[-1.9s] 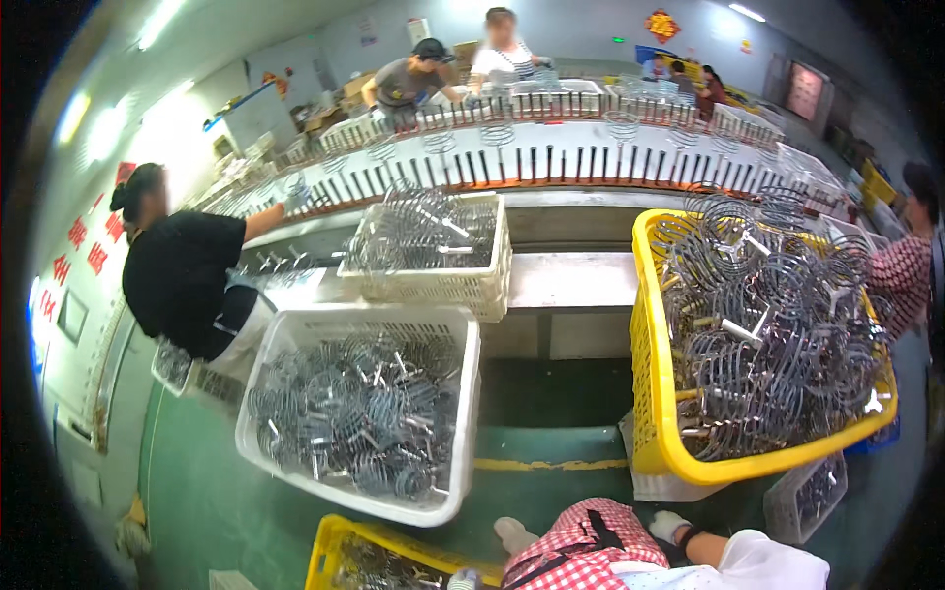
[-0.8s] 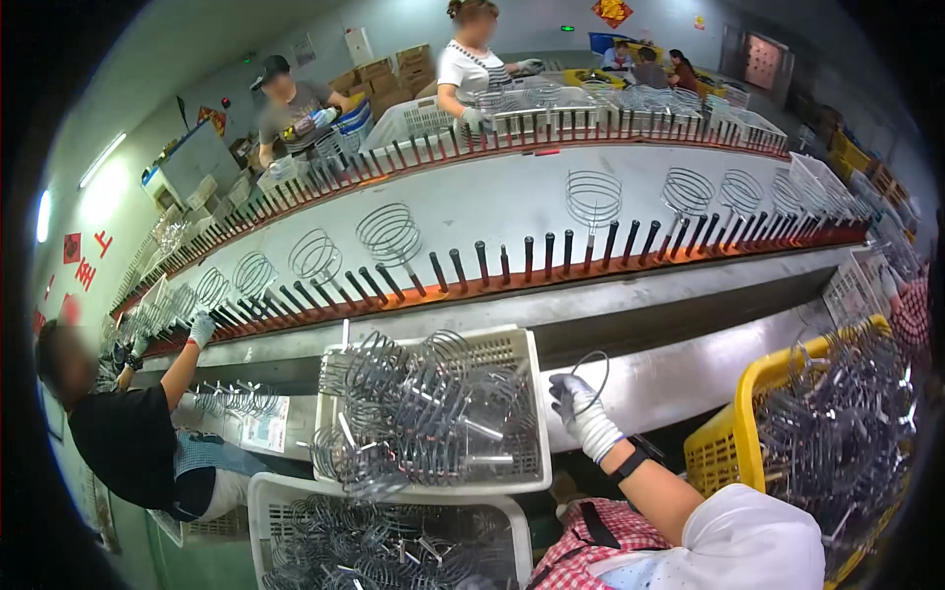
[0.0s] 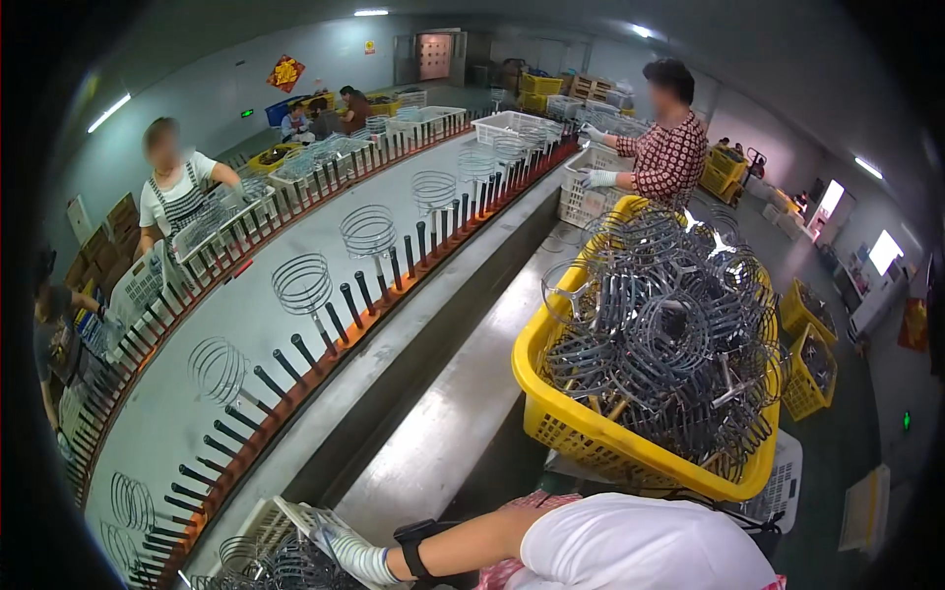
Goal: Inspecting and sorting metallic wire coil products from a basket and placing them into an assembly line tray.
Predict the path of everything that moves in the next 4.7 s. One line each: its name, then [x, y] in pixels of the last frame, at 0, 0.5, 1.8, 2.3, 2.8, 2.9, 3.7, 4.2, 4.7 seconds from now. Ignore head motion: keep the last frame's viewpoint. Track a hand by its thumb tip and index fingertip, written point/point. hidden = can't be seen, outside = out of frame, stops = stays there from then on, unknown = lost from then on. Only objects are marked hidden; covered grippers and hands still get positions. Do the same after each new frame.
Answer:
beige plastic basket of wire coils: [273, 558] outside outside outside outside outside outside outside [327, 560]
thin loose wire ring: [385, 485] [393, 483] [416, 420] stops
right hand: [330, 512]/[305, 505] [389, 471]/[390, 474] [399, 509]/[405, 491] [426, 479]/[424, 473] [299, 503]/[296, 497] [274, 526]/[268, 517] [189, 568]/[198, 569] outside [184, 568]/[199, 574]

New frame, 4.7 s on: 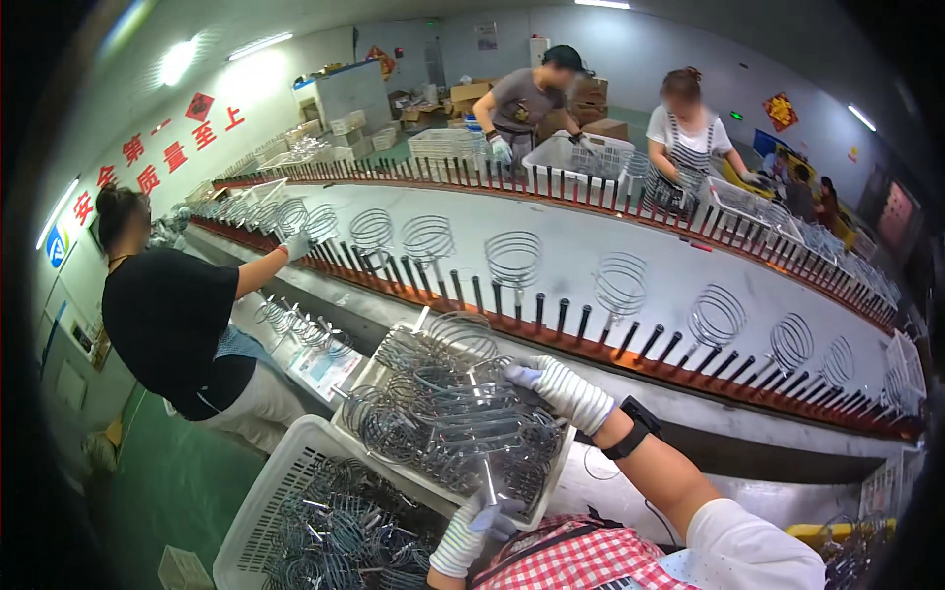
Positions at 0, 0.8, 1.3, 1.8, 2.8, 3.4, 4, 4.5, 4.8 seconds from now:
chrome wire coil holder: [480, 413] [588, 378] [687, 363] [833, 428] [813, 344] [763, 330] [775, 303] stops
chrome wire coil holder: hidden hidden hidden hidden hidden hidden [747, 405] [782, 398] [792, 402]
left hand: [498, 506]/[499, 488] [512, 550]/[530, 549] [510, 489]/[503, 483] [631, 485]/[611, 476] [581, 497]/[575, 494] [536, 534]/[540, 533] [668, 494]/[662, 490] [676, 470]/[664, 453] [694, 476]/[693, 443]
right hand: [508, 373]/[498, 381] [552, 422]/[555, 429] [638, 430]/[625, 417] [786, 424]/[785, 413] [783, 359]/[782, 359] [739, 356]/[742, 356] [693, 490]/[662, 477] [707, 461]/[685, 448] [710, 471]/[684, 471]

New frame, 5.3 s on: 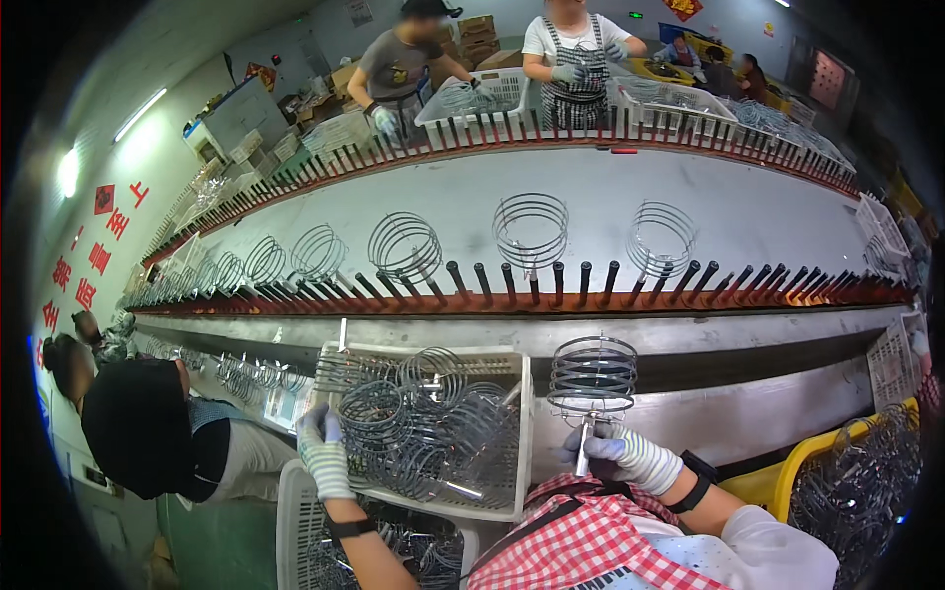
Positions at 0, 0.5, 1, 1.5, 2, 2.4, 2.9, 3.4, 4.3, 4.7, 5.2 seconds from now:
chrome wire coil holder: [592, 379] [710, 348] [769, 235] [702, 226] [309, 248] stops
chrome wire coil holder: hidden hidden [373, 400] [408, 420] [524, 394] [624, 389] [681, 230] [569, 220] [383, 243] stops
chrome wire coil holder: hidden hidden hidden hidden hidden hidden [414, 378] [414, 378] [347, 367] [375, 342] [468, 384]
left hand: [329, 414]/[325, 407] [338, 413]/[336, 407] [313, 437]/[308, 427] [332, 468]/[331, 456] [430, 438]/[424, 435] [493, 434]/[487, 421] [381, 473]/[367, 453] [337, 467]/[330, 454] [357, 351]/[351, 347] [327, 340]/[325, 339] [409, 361]/[411, 362]
right hand: [590, 442]/[571, 443] [670, 370]/[663, 357] [737, 260]/[740, 259] [687, 259]/[693, 261] [575, 424]/[559, 395] [574, 420]/[574, 410] [653, 264]/[656, 264] [565, 256]/[568, 256] [465, 354]/[476, 333] [489, 382]/[485, 361] [494, 436]/[483, 416]

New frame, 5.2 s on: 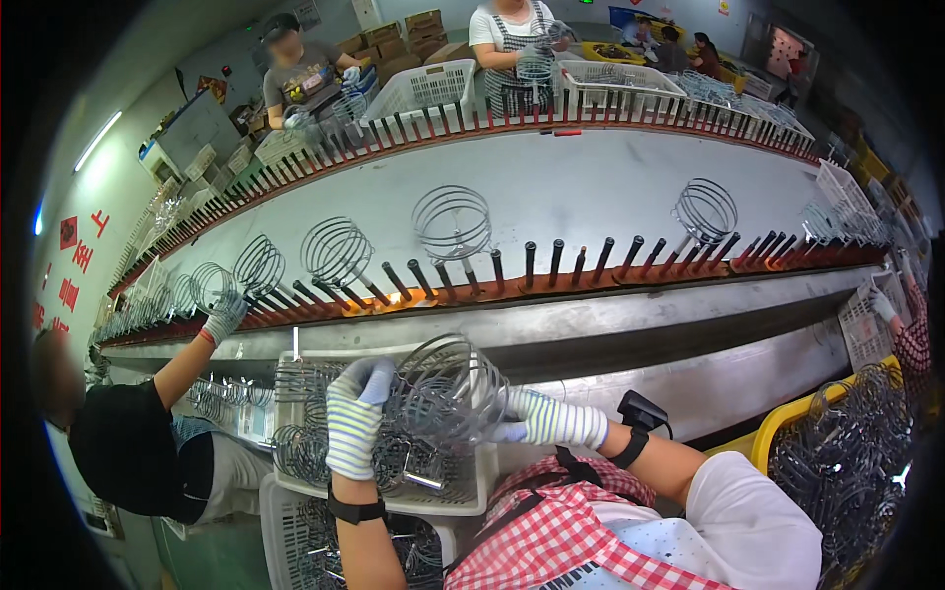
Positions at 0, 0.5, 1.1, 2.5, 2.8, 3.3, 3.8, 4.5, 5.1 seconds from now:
chrome wire coil holder: [450, 386] [578, 331] [778, 217] [248, 263] stops
chrome wire coil holder: hidden [453, 406] hidden [474, 407] [528, 360] [532, 356] [504, 366] [477, 370] [542, 369]
small black ring: hidden hidden hidden [372, 327] [308, 314] [237, 298] [237, 298] hidden hidden
left hand: [387, 370]/[389, 370] [491, 431]/[485, 434] [458, 452]/[460, 446] [386, 330]/[386, 310] [341, 285]/[344, 271] [289, 294]/[286, 255] [349, 463]/[342, 450] [361, 470]/[360, 457] [401, 508]/[383, 484]
right hand: [486, 438]/[470, 418] [614, 392]/[593, 396] [742, 232]/[741, 229] [537, 418]/[524, 402] [559, 382]/[544, 389] [528, 377]/[516, 381] [436, 412]/[434, 409] [414, 428]/[408, 392] [486, 428]/[481, 413]

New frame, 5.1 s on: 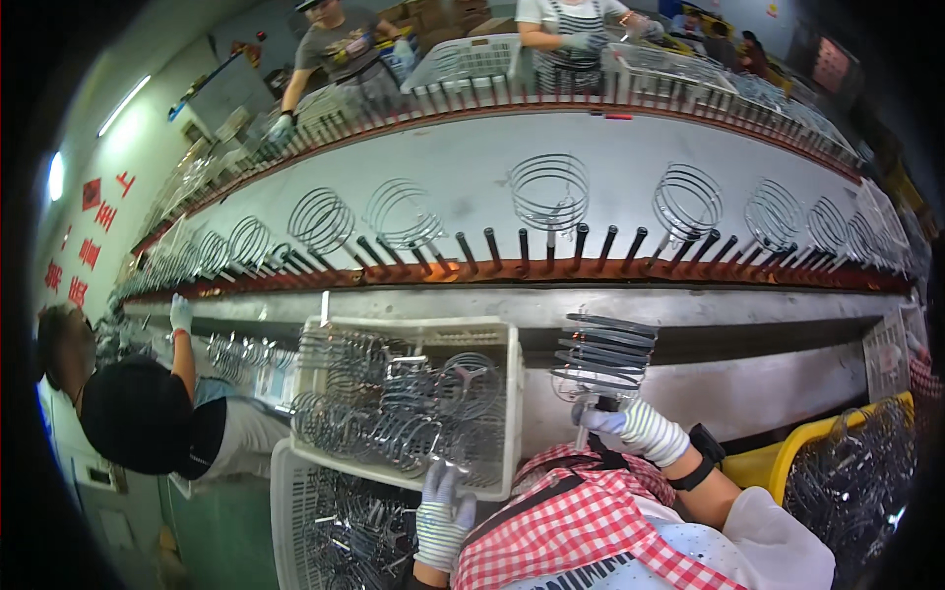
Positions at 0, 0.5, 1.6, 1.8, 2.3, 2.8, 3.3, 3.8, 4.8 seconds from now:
chrome wire coil holder: [605, 358] [658, 349] [642, 381] [643, 383] [703, 374] stops
chrome wire coil holder: hidden hidden hidden hidden hidden hidden [436, 353] [626, 290] [656, 389]
chrome wire coil holder: hidden hidden hidden hidden hidden hidden hidden [614, 419] [711, 409]
left hand: [469, 497]/[453, 472] [365, 435]/[347, 420] [352, 467]/[340, 453] [358, 471]/[348, 461] [409, 478]/[408, 476] [474, 495]/[485, 488] [517, 529]/[494, 540] [634, 483]/[611, 480] [733, 452]/[718, 448]
right hand: [585, 420]/[577, 403] [647, 410]/[637, 402] [661, 402]/[665, 397] [669, 401]/[672, 396] [705, 356]/[705, 346] [429, 360]/[385, 371] [549, 335]/[539, 332] [734, 348]/[728, 338] [759, 397]/[761, 404]

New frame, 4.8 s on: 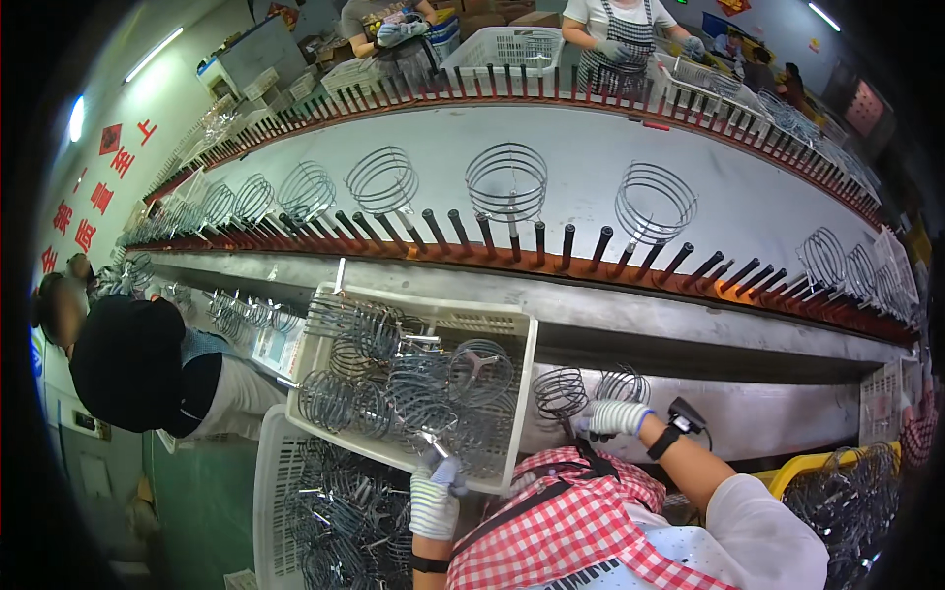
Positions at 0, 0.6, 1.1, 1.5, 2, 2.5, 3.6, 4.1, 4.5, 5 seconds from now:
chrome wire coil holder: [560, 394] [608, 394] stops
chrome wire coil holder: [421, 398] [565, 427] [730, 370] [734, 358] [798, 362] [777, 392] [735, 398] stops
chrome wire coil holder: hidden hidden hidden hidden hidden [699, 440] [734, 427] [733, 369] [713, 371] [675, 375]
left hand: [454, 460]/[448, 450] [594, 491]/[593, 469] [481, 407]/[505, 413] [503, 406]/[510, 412] [646, 439]/[629, 427] [703, 440]/[677, 429] [734, 418]/[732, 415] [726, 426]/[736, 416] [707, 412]/[712, 409] [655, 423]/[666, 411]
right hand: [576, 425]/[589, 435] [621, 487]/[583, 472] [712, 418]/[709, 393] [739, 408]/[734, 387] [807, 382]/[805, 369] [771, 412]/[772, 417] [770, 425]/[743, 425] [755, 413]/[735, 425] [727, 437]/[703, 436] [679, 444]/[663, 432]

